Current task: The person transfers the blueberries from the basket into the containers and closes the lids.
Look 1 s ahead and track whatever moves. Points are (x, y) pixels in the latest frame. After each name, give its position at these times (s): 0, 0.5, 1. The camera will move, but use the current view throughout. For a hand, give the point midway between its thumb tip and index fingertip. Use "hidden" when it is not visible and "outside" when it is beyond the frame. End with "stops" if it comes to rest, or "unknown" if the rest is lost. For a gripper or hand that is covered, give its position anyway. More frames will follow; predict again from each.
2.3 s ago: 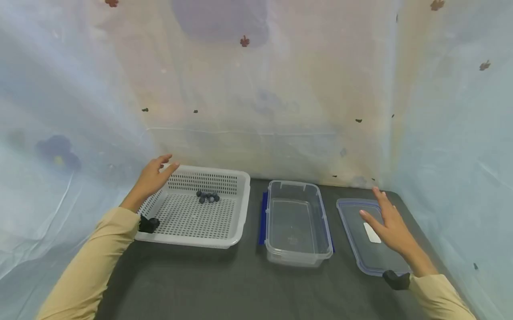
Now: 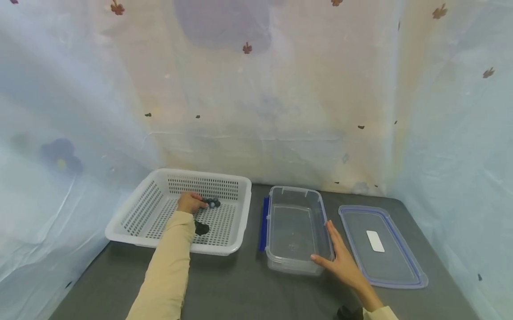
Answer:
left hand: (200, 204) (199, 203) (205, 181)

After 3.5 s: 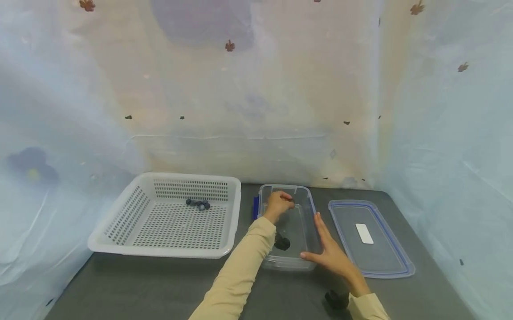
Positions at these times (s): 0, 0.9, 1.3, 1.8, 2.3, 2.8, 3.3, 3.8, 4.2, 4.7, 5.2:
dark blueberry: (292, 201) (295, 220) (297, 219) (303, 220) stops
left hand: (290, 204) (293, 221) (293, 217) (292, 192) (273, 178) (234, 168) (201, 172) (197, 190) (195, 203) (199, 207) (199, 208)

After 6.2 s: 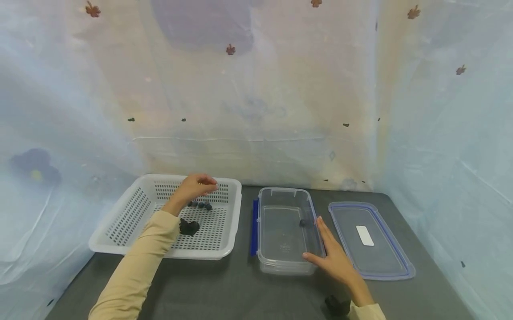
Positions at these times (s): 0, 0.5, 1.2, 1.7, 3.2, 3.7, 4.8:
pale blueberry: (217, 186) (241, 179) (281, 180) (294, 187) (297, 215) (297, 221) (297, 224)
left hand: (213, 186) (237, 179) (277, 181) (291, 187) (293, 218) (293, 223) (299, 199)

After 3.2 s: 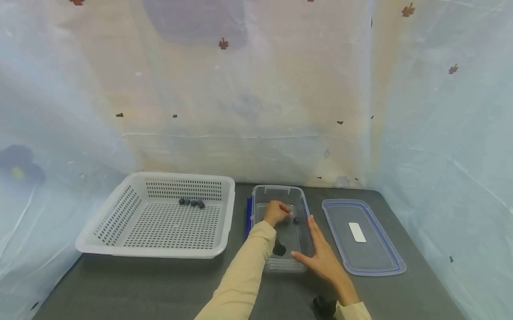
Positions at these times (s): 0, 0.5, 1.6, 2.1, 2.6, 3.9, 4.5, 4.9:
left hand: (287, 216) (287, 221) (293, 197) (290, 179) (272, 173) (199, 181) (197, 199) (198, 203)

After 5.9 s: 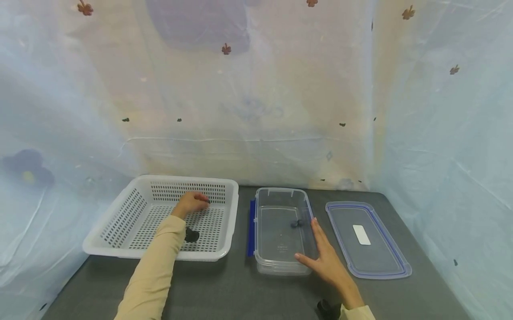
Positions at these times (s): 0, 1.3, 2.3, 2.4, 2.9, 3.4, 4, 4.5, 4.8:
dark blueberry: (208, 204) (221, 181) (279, 184) (284, 184) (292, 186) (293, 197) (294, 211) (292, 218) (292, 219)
left hand: (204, 204) (218, 181) (276, 185) (281, 185) (289, 188) (289, 200) (289, 213) (288, 217) (287, 218)

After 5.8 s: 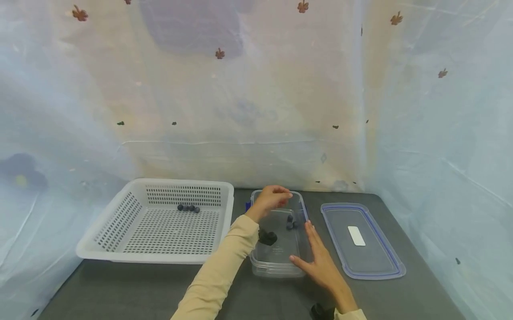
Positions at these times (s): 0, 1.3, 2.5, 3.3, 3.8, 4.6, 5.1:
dark blueberry: (180, 207) (180, 207) (180, 207) (180, 207) (181, 208) (181, 192) (189, 180)
left hand: (288, 195) (231, 170) (179, 186) (175, 208) (176, 211) (177, 194) (186, 181)

